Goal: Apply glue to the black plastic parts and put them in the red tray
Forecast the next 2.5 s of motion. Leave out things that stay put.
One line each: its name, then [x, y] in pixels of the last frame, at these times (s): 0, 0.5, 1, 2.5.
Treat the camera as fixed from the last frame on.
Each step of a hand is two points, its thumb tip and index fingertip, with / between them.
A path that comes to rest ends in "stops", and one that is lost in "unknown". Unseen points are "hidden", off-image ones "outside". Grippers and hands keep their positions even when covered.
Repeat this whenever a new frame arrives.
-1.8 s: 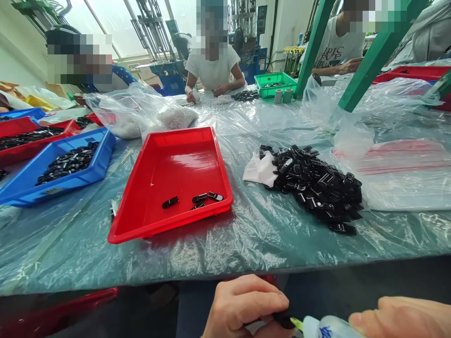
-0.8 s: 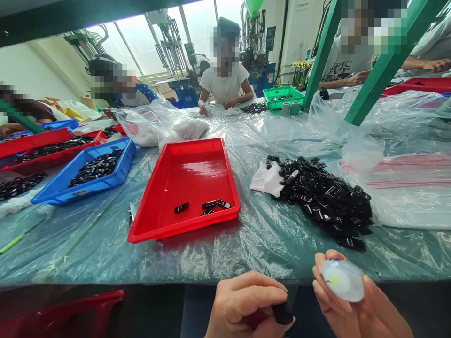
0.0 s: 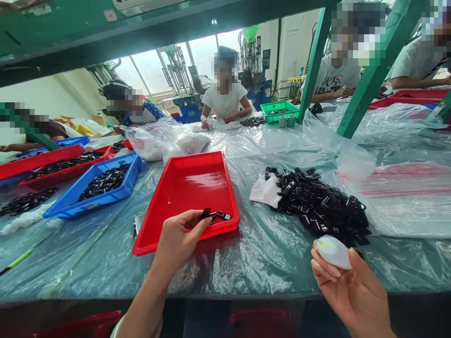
translucent glue bottle with yellow-green nozzle: [334, 252] [335, 255] [332, 250] [315, 232]
left hand: [213, 219]/[212, 213] [212, 214]/[209, 202] [203, 214]/[202, 208] [260, 215]/[273, 204]
right hand: [347, 241]/[327, 240] [349, 248]/[326, 242] [343, 237]/[327, 239] [326, 229]/[312, 220]

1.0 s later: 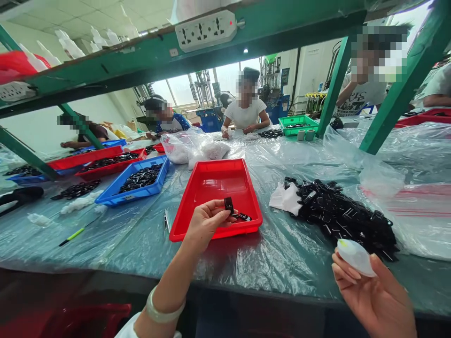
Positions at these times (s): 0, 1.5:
translucent glue bottle with yellow-green nozzle: [356, 257] [338, 239]
left hand: [233, 208]/[230, 204] [281, 218]/[293, 209]
right hand: [368, 246]/[351, 247] [349, 237]/[334, 227]

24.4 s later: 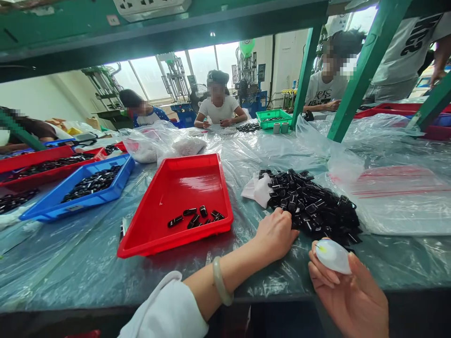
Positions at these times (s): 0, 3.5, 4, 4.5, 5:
translucent glue bottle with yellow-green nozzle: [333, 256] hidden hidden hidden [315, 245]
small black plastic part: hidden outside outside [218, 263] [196, 213]
left hand: [297, 229]/[290, 227] outside outside unknown

